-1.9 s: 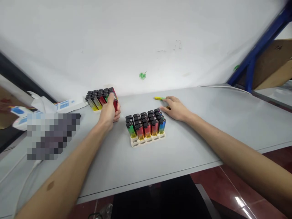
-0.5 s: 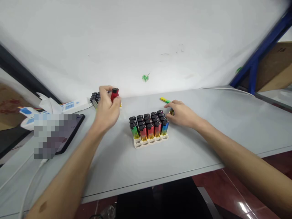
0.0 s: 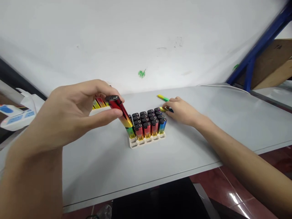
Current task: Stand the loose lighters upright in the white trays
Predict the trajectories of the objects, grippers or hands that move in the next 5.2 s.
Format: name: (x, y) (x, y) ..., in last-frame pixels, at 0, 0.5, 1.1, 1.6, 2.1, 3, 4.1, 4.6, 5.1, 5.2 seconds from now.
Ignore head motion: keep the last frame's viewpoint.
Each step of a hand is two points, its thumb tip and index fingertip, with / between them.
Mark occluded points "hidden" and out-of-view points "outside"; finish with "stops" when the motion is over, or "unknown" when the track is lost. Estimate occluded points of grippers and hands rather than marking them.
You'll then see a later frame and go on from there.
red and yellow lighter: (120, 111) (132, 131) (131, 133) stops
blue and yellow lighter: (167, 109) (167, 110) (167, 109) (164, 105) (150, 108) (115, 109) (117, 109) (112, 99) (121, 135) (126, 138)
green and yellow lighter: (163, 98) (163, 98) (163, 98) (163, 98) (163, 98) (164, 98) (170, 100) hidden hidden hidden
left hand: (123, 112)/(122, 102) (136, 133)/(133, 124) (133, 134)/(127, 126) (139, 129)/(138, 115) (136, 109)/(137, 107) (113, 95)/(120, 109) (119, 100)/(121, 104) (118, 98)/(116, 100) (120, 140)/(117, 125) (125, 143)/(120, 131)
right hand: (168, 110)/(164, 109) (169, 113)/(164, 107) (165, 111)/(168, 111) (163, 107)/(164, 104) (155, 109)/(153, 107) (168, 102)/(170, 100) (162, 102)/(163, 101) (165, 98)/(159, 96) (164, 98)/(166, 111) (164, 99)/(165, 111)

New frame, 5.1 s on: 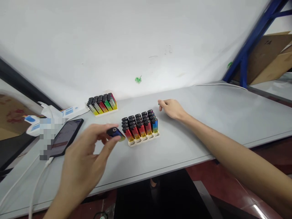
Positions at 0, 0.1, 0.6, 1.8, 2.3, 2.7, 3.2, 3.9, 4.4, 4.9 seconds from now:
blue and yellow lighter: (116, 133) (121, 136) (128, 137) (129, 138) (129, 136) (127, 135) (120, 129) (98, 116) (97, 116) hidden
green and yellow lighter: hidden hidden (162, 103) (158, 99) (136, 133) (134, 131) (127, 128) (104, 114) (103, 115) hidden
white tray of multicolored lighters: (141, 128) (141, 128) (141, 128) (141, 128) (141, 128) (135, 127) (133, 124) (109, 112) (109, 111) (111, 111)
left hand: (117, 138)/(115, 126) (122, 141)/(118, 131) (126, 139)/(121, 133) (129, 140)/(121, 136) (137, 141)/(123, 121) (142, 141)/(131, 115) (134, 132)/(123, 117) (110, 116)/(93, 111) (110, 116)/(92, 107) (119, 117)/(116, 105)
right hand: (158, 101)/(161, 112) (158, 102)/(160, 112) (160, 97)/(159, 108) (158, 94)/(159, 95) (135, 136)/(136, 134) (136, 134)/(138, 133) (148, 110)/(146, 109) (154, 109)/(153, 113) (153, 111)/(153, 113) (151, 112)/(151, 114)

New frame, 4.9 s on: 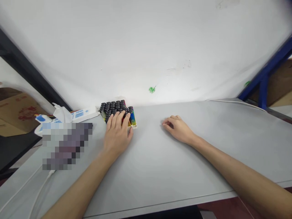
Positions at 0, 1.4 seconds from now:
left hand: (131, 127)/(129, 114) (123, 121)/(119, 113)

